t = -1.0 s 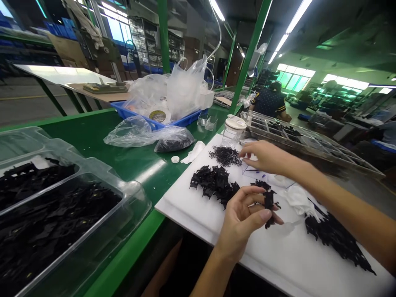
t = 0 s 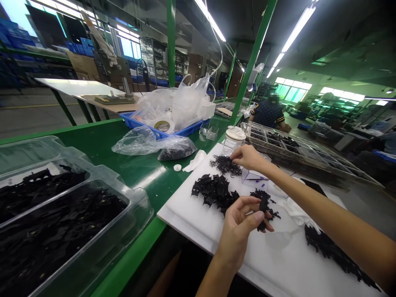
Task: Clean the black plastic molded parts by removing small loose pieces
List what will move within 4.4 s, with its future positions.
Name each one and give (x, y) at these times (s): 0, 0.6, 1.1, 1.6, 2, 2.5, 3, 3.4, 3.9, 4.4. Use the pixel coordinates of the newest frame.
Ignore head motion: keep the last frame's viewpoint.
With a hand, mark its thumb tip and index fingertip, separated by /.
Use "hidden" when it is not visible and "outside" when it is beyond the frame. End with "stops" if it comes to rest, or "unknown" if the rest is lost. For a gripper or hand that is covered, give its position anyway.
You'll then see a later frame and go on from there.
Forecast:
flat black plastic molded part: (263, 210) (262, 206) (262, 205) (264, 204) (264, 203) (267, 200) (266, 200) (267, 201) (278, 201) (280, 202)
tiny black plastic pin: (231, 158) (261, 161) (292, 216) (281, 212) (285, 219) (288, 214) (288, 216) (293, 199) (285, 198) (284, 199)
left hand: (266, 212)/(260, 203) (264, 207)/(259, 200) (264, 204)/(259, 198) (266, 203)/(262, 198) (265, 201)/(262, 196) (270, 198)/(263, 194) (269, 198)/(263, 194) (271, 203)/(258, 192) (279, 207)/(273, 196) (282, 210)/(277, 196)
right hand: (230, 160)/(231, 160) (262, 163)/(258, 161) (294, 215)/(291, 220) (292, 219)/(283, 216) (285, 218)/(293, 223) (293, 219)/(287, 216) (292, 217)/(291, 220) (296, 205)/(291, 201) (288, 204)/(285, 195) (285, 206)/(284, 196)

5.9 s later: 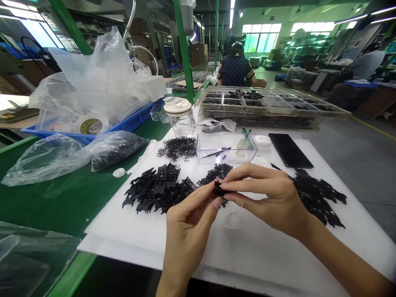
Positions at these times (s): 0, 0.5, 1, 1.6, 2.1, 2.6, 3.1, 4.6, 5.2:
flat black plastic molded part: (220, 190) (226, 194) (230, 200) (226, 195) (225, 194) stops
left hand: (222, 198)/(220, 181) (226, 201)/(223, 185) (232, 207)/(226, 190) (227, 203)/(222, 188) (227, 202)/(221, 187) (228, 202)/(222, 187) (228, 201)/(223, 187) (230, 202)/(224, 187) (228, 202)/(224, 190)
right hand: (229, 196)/(221, 190) (234, 199)/(226, 193) (238, 205)/(230, 200) (235, 195)/(226, 194) (232, 195)/(223, 195) (231, 196)/(226, 196) (232, 197)/(225, 193) (233, 199)/(224, 196) (232, 199)/(221, 195)

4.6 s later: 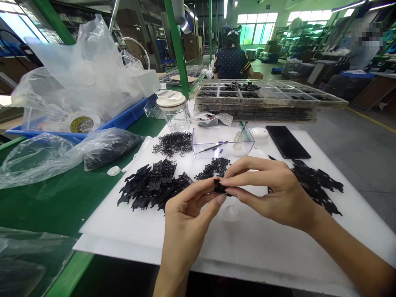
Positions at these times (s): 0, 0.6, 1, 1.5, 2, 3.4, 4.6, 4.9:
left hand: (227, 195)/(220, 180) (225, 195)/(219, 183) (228, 196)/(222, 184) (228, 198)/(225, 184) (225, 197)/(224, 181) (227, 199)/(227, 184) (227, 199)/(227, 188) (228, 200)/(228, 188)
right hand: (229, 191)/(220, 189) (228, 192)/(217, 188) (229, 194)/(218, 193) (229, 197)/(226, 196) stops

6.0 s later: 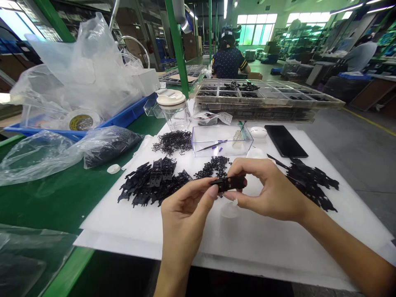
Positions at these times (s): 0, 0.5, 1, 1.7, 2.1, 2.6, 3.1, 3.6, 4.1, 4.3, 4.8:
flat black plastic molded part: (228, 184) (225, 185) (221, 181) (206, 190) (209, 195) (209, 196) (205, 198) (194, 199) (195, 199) (202, 199) (210, 202)
white squeeze bottle with needle tip: (230, 211) (230, 211) (230, 211) (230, 211) (230, 211) (230, 211) (230, 211) (230, 211) (255, 168) (275, 161) (272, 166)
left hand: (218, 186)/(217, 180) (215, 183)/(215, 182) (219, 187)/(216, 179) (207, 191)/(209, 193) (217, 192)/(219, 194) (216, 195)/(218, 193) (213, 196)/(213, 196) (203, 192)/(202, 200) (205, 194)/(208, 197) (209, 196)/(210, 203) (217, 199)/(214, 211)
right hand: (227, 195)/(231, 188) (226, 196)/(218, 181) (224, 190)/(215, 184) (221, 181)/(218, 182) (218, 191)/(219, 184) (219, 192)/(216, 185) (217, 191)/(216, 190) (231, 226)/(229, 206) (244, 167)/(237, 151) (255, 164)/(254, 164) (268, 149)/(247, 174)

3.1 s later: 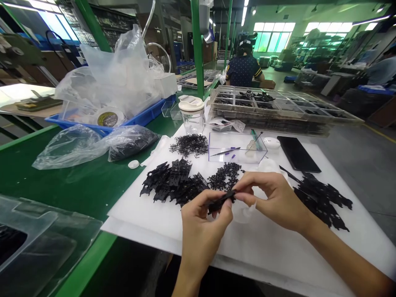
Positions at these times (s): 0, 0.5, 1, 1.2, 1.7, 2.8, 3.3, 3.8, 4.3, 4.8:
flat black plastic molded part: (222, 200) (212, 201) (214, 200) (220, 201) (226, 205) stops
white squeeze bottle with needle tip: (242, 212) (242, 212) (272, 178) (294, 174) (291, 179) (283, 169) (283, 172) (281, 173) stops
left hand: (229, 199)/(229, 200) (220, 195)/(219, 202) (223, 197)/(225, 200) (226, 199)/(227, 205) (233, 203)/(229, 213) (233, 199)/(230, 211) stops
right hand: (234, 196)/(232, 194) (244, 229)/(242, 210) (260, 176)/(255, 160) (273, 175)/(272, 174) (288, 163)/(265, 183) (277, 162)/(264, 173) (276, 167)/(263, 179) (274, 168)/(261, 180) (274, 169)/(261, 180) (273, 171)/(262, 186)

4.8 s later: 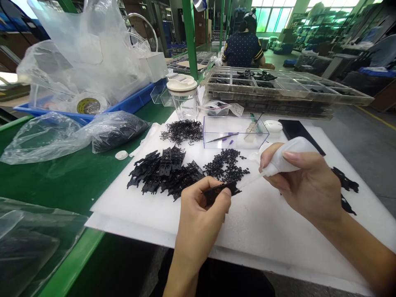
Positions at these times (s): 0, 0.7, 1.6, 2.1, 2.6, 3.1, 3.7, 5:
flat black plastic molded part: (222, 191) (222, 192) (220, 190) (218, 188) (214, 187) (209, 190) (214, 186) (213, 186)
white squeeze bottle with needle tip: (289, 156) (288, 157) (251, 164) (252, 190) (255, 198) stops
thin metal pick tool: (258, 120) (258, 120) (258, 120) (258, 120) (258, 120) (282, 96) (244, 149) (245, 153)
left hand: (231, 188)/(227, 203) (229, 188)/(227, 202) (227, 187)/(225, 201) (223, 185)/(222, 199) (221, 184)/(218, 198) stops
right hand: (278, 152)/(265, 171) (277, 152)/(265, 170) (244, 171)/(245, 157) (247, 204)/(244, 193) (268, 124)/(271, 125) (284, 88)/(279, 101) (244, 134)/(245, 146) (243, 138)/(247, 150)

